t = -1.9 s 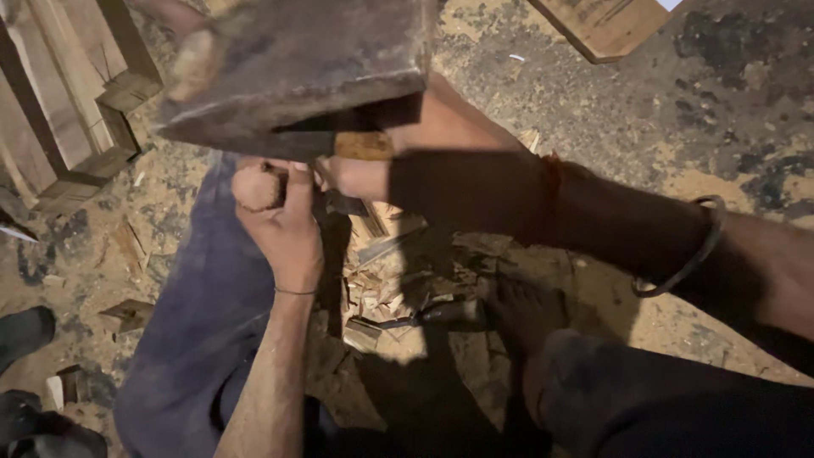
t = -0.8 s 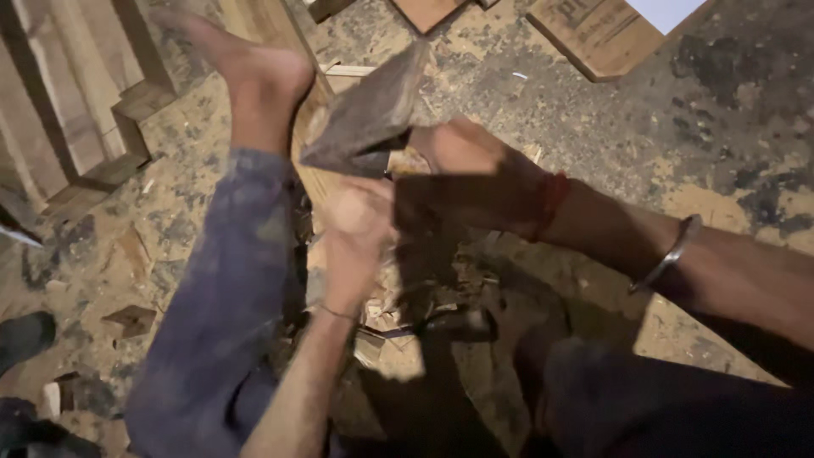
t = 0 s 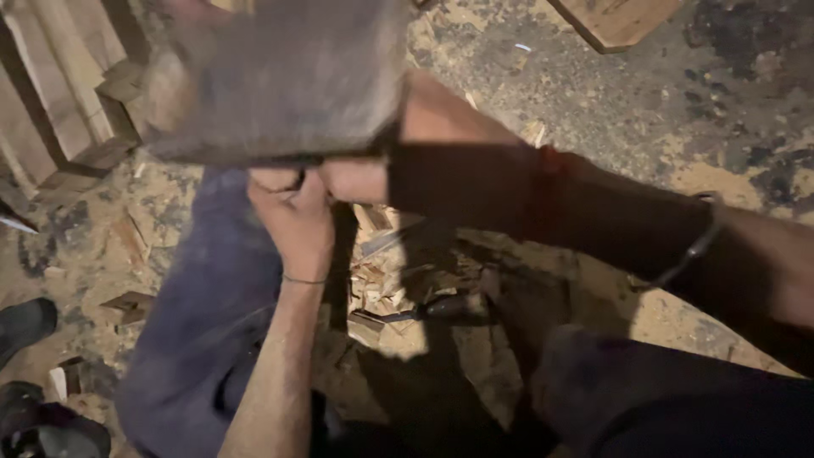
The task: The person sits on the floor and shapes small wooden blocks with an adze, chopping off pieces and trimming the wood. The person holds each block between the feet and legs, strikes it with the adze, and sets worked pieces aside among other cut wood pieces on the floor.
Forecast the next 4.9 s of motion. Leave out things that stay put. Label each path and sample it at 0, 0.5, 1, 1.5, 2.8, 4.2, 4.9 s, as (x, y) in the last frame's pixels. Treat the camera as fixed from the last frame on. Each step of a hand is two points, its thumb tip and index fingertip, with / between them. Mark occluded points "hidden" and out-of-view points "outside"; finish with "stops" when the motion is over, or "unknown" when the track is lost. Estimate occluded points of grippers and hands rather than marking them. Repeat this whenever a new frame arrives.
adze with steel head and wooden handle: (293, 95) (259, 96) (313, 106) (300, 126) (290, 114) (350, 86) (308, 136)
wide chisel with brown wooden handle: (290, 182) (297, 182) (287, 181) (293, 189) (292, 181) (280, 175) (323, 190)
left hand: (311, 163)/(291, 156) (319, 174)/(297, 178) (321, 160)/(297, 149) (319, 165)/(300, 159) (316, 164)/(301, 163) (299, 143)/(296, 150) (345, 178)/(324, 183)
right hand: (349, 187)/(356, 177) (333, 195)/(385, 178) (354, 186)/(392, 168) (346, 190)/(362, 171) (343, 187)/(365, 182) (369, 158)/(341, 105) (346, 194)/(344, 166)

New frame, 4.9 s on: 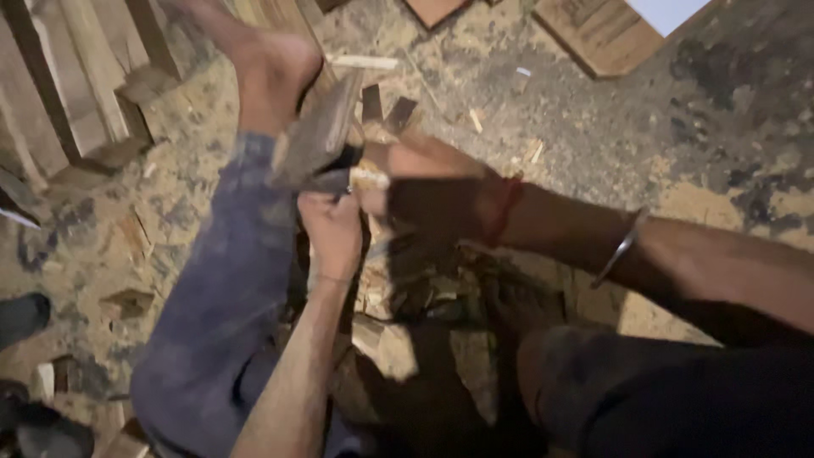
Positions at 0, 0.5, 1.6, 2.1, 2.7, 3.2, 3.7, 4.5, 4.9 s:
adze with steel head and wooden handle: (328, 142) (337, 106) (302, 100) (328, 124) (316, 122) (345, 148) (358, 162) (345, 138) (376, 94)
wide chisel with brown wooden handle: (328, 200) (301, 187) (297, 188) (300, 194) (308, 198) (303, 205) (323, 212) (308, 191) (236, 178)
left hand: (350, 189)/(330, 193) (330, 166)/(319, 164) (324, 176)/(311, 178) (334, 174)/(319, 184) (328, 191)/(309, 186) (336, 182)/(306, 187) (360, 194)/(348, 179) (334, 165)/(303, 168) (254, 130)/(244, 143)
right hand: (361, 197)/(358, 173) (343, 175)/(341, 141) (354, 190)/(385, 188) (370, 194)/(410, 181) (353, 203)/(348, 181) (380, 224)/(374, 211) (377, 210)/(375, 200) (387, 203)/(373, 170) (375, 164)/(366, 144)

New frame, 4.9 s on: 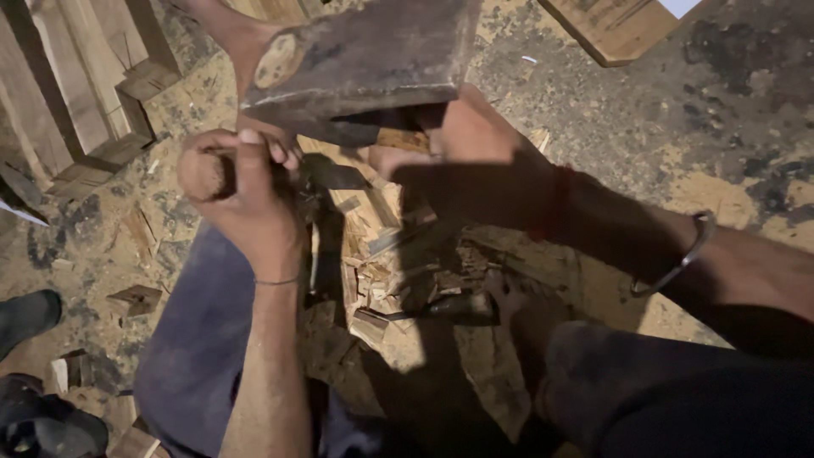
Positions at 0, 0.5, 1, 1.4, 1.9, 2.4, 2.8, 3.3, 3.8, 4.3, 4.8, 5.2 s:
adze with steel head and wooden handle: (375, 87) (356, 74) (364, 89) (426, 58) (407, 55) (353, 75) (334, 89) (359, 79) (375, 74) (373, 84) (393, 89) (380, 94)
wide chisel with brown wooden handle: (235, 176) (282, 155) (288, 151) (341, 127) (341, 124) (330, 151) (313, 163) (295, 154) (316, 159) (323, 164) (332, 164) (326, 173)
left hand: (252, 125)/(242, 139) (313, 137)/(305, 137) (325, 140)/(311, 132) (370, 120)/(342, 89) (367, 135)/(358, 118) (358, 144)/(334, 149) (337, 146)/(318, 145) (327, 143)/(325, 137) (346, 150)/(333, 127) (358, 157)/(340, 150) (365, 164)/(355, 168) (351, 174)/(334, 151)
right hand: (375, 159)/(367, 138) (367, 160)/(364, 124) (356, 178)/(336, 130) (399, 146)/(388, 101) (372, 130)/(368, 95) (352, 163)/(352, 139) (367, 171)/(390, 150) (368, 172)/(393, 167) (395, 175)/(416, 181) (391, 183)/(377, 158) (410, 171)/(431, 187) (405, 185)/(389, 163)

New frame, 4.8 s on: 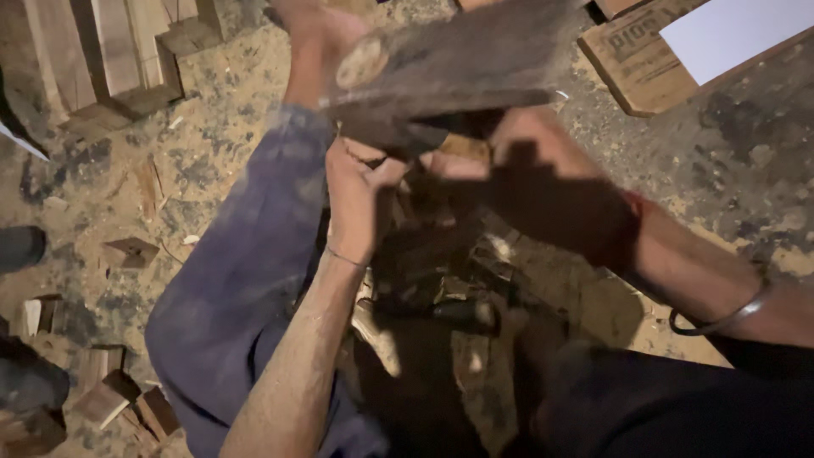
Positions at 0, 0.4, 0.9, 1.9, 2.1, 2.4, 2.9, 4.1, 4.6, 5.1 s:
adze with steel head and wooden handle: (452, 95) (436, 98) (430, 122) (470, 109) (420, 130) (497, 162) (527, 225) hidden (539, 236) (539, 236)
wide chisel with brown wooden handle: (369, 155) (359, 163) (365, 169) (363, 152) (364, 166) (420, 167) (412, 183) (427, 113) (475, 113) (529, 109)
left hand: (400, 161)/(389, 164) (383, 169)/(371, 144) (390, 169)/(371, 152) (377, 157)/(364, 150) (376, 164)/(372, 158) (430, 166)/(421, 175) (398, 134)/(390, 127) outside/(395, 21) (419, 61)/(429, 77) (415, 151)/(386, 138)
right hand: (452, 174)/(464, 194) (441, 188)/(429, 164) (450, 189)/(442, 166) (439, 178)/(427, 155) (423, 211)/(410, 175) (494, 195)/(502, 220) (519, 255)/(523, 254) (466, 167)/(479, 156) (491, 145)/(497, 150) (543, 147)/(551, 126)

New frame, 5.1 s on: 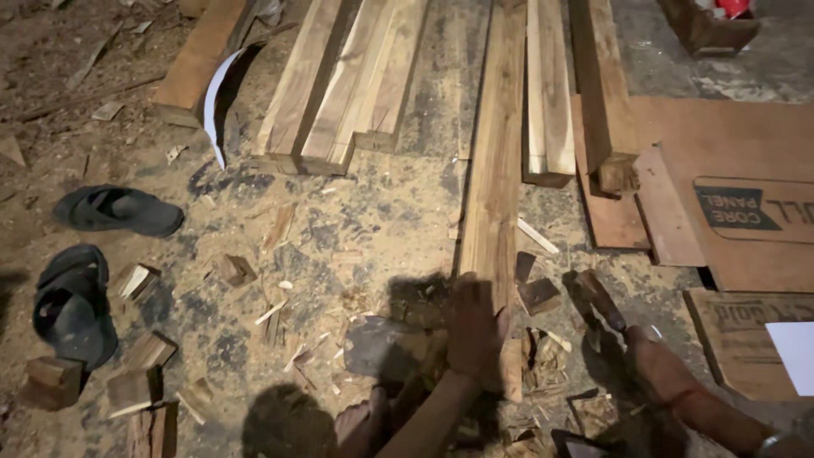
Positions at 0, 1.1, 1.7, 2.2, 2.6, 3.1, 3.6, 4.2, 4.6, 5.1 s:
wide chisel with brown wooden handle: (617, 324) (588, 343) stops
long wooden beam with notched end: (493, 159) (500, 158) (501, 190) (471, 146) (453, 120) stops
long wooden beam with pale edge: (548, 87) (548, 87) (548, 87) (548, 87) (548, 87) (541, 128) (515, 160) (500, 253) (488, 278) (492, 272)
left hand: (505, 310)/(485, 286) (489, 340)/(455, 300) (492, 283)/(493, 267) unknown
right hand: (614, 360)/(627, 344) (499, 343)/(493, 340) (514, 291)/(498, 282) (503, 185)/(495, 186) (553, 186)/(583, 188) (523, 193)/(575, 158) (523, 237)/(570, 190) (485, 341)/(525, 291) (486, 362)/(512, 330) (479, 348)/(515, 327)

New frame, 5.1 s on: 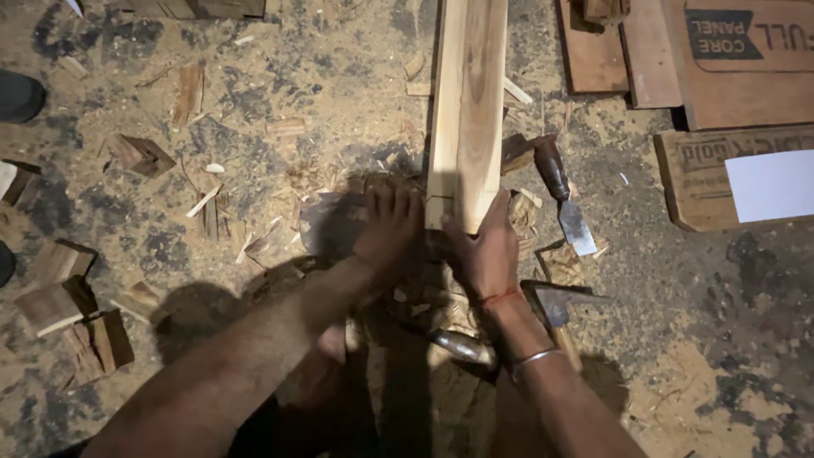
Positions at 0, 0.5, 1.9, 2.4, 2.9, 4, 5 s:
adze with steel head and wooden handle: (560, 316) (560, 316) (560, 316) (560, 316) (560, 316) (576, 323) (696, 113)
wide chisel with brown wooden handle: (563, 198) (563, 198) (560, 186) (575, 105) outside (576, 147) (555, 128)
long wooden beam with pale edge: (467, 112) (465, 103) (478, 56) (493, 125) stops
left hand: (417, 238)/(414, 193) (444, 235)/(430, 179) (459, 195)/(467, 188) (581, 74)/(544, 48) outside (591, 178)/(595, 140) (576, 161)/(569, 133)
right hand: (447, 216)/(485, 190) (452, 215)/(475, 181) (562, 202)/(568, 196) (566, 132)/(556, 139) (584, 182)/(574, 190) (566, 329)/(564, 346) (645, 168)/(665, 185)

